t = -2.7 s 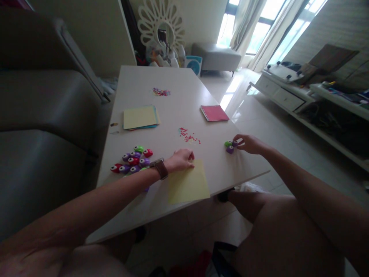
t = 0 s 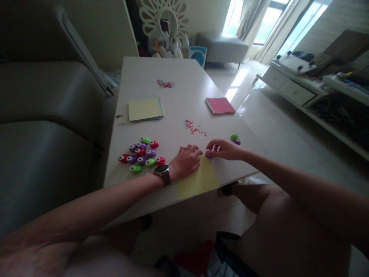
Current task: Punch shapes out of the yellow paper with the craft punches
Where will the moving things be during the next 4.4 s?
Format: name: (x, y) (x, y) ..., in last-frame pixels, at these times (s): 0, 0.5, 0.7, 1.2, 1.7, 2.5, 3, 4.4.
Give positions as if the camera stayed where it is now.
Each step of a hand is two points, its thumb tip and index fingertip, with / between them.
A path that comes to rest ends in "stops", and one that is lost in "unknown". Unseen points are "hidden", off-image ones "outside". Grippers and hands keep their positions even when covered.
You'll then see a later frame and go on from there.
purple craft punch: (209, 155) (209, 155) (207, 155) (207, 155) (208, 155) (219, 148) (219, 148) (202, 147)
left hand: (199, 160)/(201, 156) (199, 161)/(202, 155) (198, 161)/(202, 154) (198, 160)/(208, 153) (200, 162)/(207, 153) (198, 161)/(202, 159) (198, 161)/(202, 159) (203, 152)/(207, 146)
right hand: (208, 155)/(208, 152) (206, 155)/(208, 154) (206, 155)/(207, 154) (204, 155)/(207, 153) (206, 155)/(207, 153) (219, 149)/(218, 147) (218, 149)/(210, 145) (208, 151)/(209, 143)

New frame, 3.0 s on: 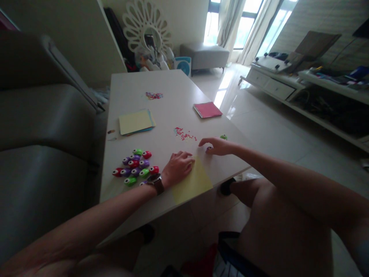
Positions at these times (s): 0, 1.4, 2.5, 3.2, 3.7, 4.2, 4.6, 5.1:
purple craft punch: (209, 150) (191, 152) (143, 184) stops
green craft punch: (223, 138) (223, 138) (223, 138) (218, 141) stops
left hand: (191, 165)/(195, 163) (192, 156)/(195, 150) (184, 163)/(181, 156) (188, 167)/(187, 161) (185, 164)/(193, 157) (185, 166)/(194, 163) (186, 164)/(193, 163) (185, 162)/(191, 160)
right hand: (208, 151)/(200, 148) (196, 155)/(198, 147) (226, 135)/(225, 135) (220, 142)/(217, 139) stops

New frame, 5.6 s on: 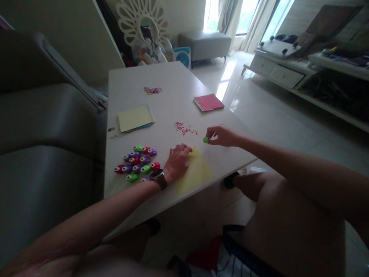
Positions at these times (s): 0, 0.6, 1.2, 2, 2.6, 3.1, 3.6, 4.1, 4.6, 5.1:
green craft punch: (206, 140) (201, 147) (201, 148) (201, 150) (199, 151) (198, 151) (198, 151) (198, 150) (206, 143) (211, 141)
left hand: (186, 157)/(192, 153) (186, 158)/(192, 153) (187, 157)/(192, 153) (186, 157)/(193, 153) (186, 158)/(194, 154) (186, 158)/(195, 151) (186, 158)/(199, 148) (187, 158)/(199, 148) (188, 158)/(197, 155) (189, 158)/(197, 156)
right hand: (209, 142)/(208, 140) (205, 149)/(205, 147) (204, 151)/(205, 148) (203, 152)/(202, 151) (199, 150)/(199, 150) (196, 150)/(197, 150) (198, 149)/(197, 149) (198, 151)/(196, 147) (205, 145)/(204, 141) (213, 142)/(209, 139)

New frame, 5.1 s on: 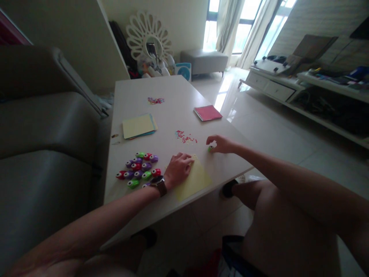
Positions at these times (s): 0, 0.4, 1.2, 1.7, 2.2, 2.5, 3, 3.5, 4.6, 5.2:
green craft punch: (210, 148) (210, 149) (201, 151) (190, 151) (168, 153) (166, 152) (164, 150) stops
purple craft punch: (227, 144) (227, 144) (227, 144) (227, 144) (227, 144) (226, 144) (226, 145) (211, 152) (202, 156) (201, 157)
left hand: (189, 165)/(196, 163) (188, 166)/(196, 162) (191, 166)/(195, 161) (191, 152)/(188, 145) (168, 152)/(171, 146) (174, 152)/(176, 147) (191, 168)/(187, 160) (187, 167)/(193, 155) (188, 164)/(193, 160) (188, 164)/(194, 160)
right hand: (212, 150)/(208, 147) (210, 150)/(200, 144) (202, 154)/(197, 147) (195, 155)/(195, 148) (202, 168)/(194, 159) (204, 153)/(201, 145) (226, 148)/(225, 145) (213, 155)/(211, 153) (204, 158)/(203, 156) (203, 159)/(201, 157)

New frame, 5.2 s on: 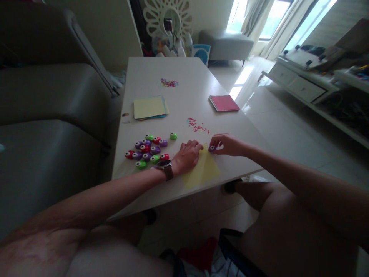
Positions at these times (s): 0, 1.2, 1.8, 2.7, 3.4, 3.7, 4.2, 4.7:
purple craft punch: (212, 148) (209, 150) (209, 150) (223, 142) (222, 144) (222, 142) (194, 140) (171, 145)
left hand: (197, 154)/(203, 151) (197, 154)/(206, 148) (196, 155)/(210, 149) (196, 155)/(204, 148) (197, 156)/(203, 154) (200, 159)/(202, 160) (218, 210)/(218, 211) (209, 238)/(208, 237)
right hand: (213, 152)/(212, 149) (207, 150)/(207, 150) (208, 151)/(208, 149) (221, 143)/(221, 142) (220, 143)/(214, 136) (224, 145)/(220, 141) (197, 143)/(193, 142) (173, 149)/(171, 148)

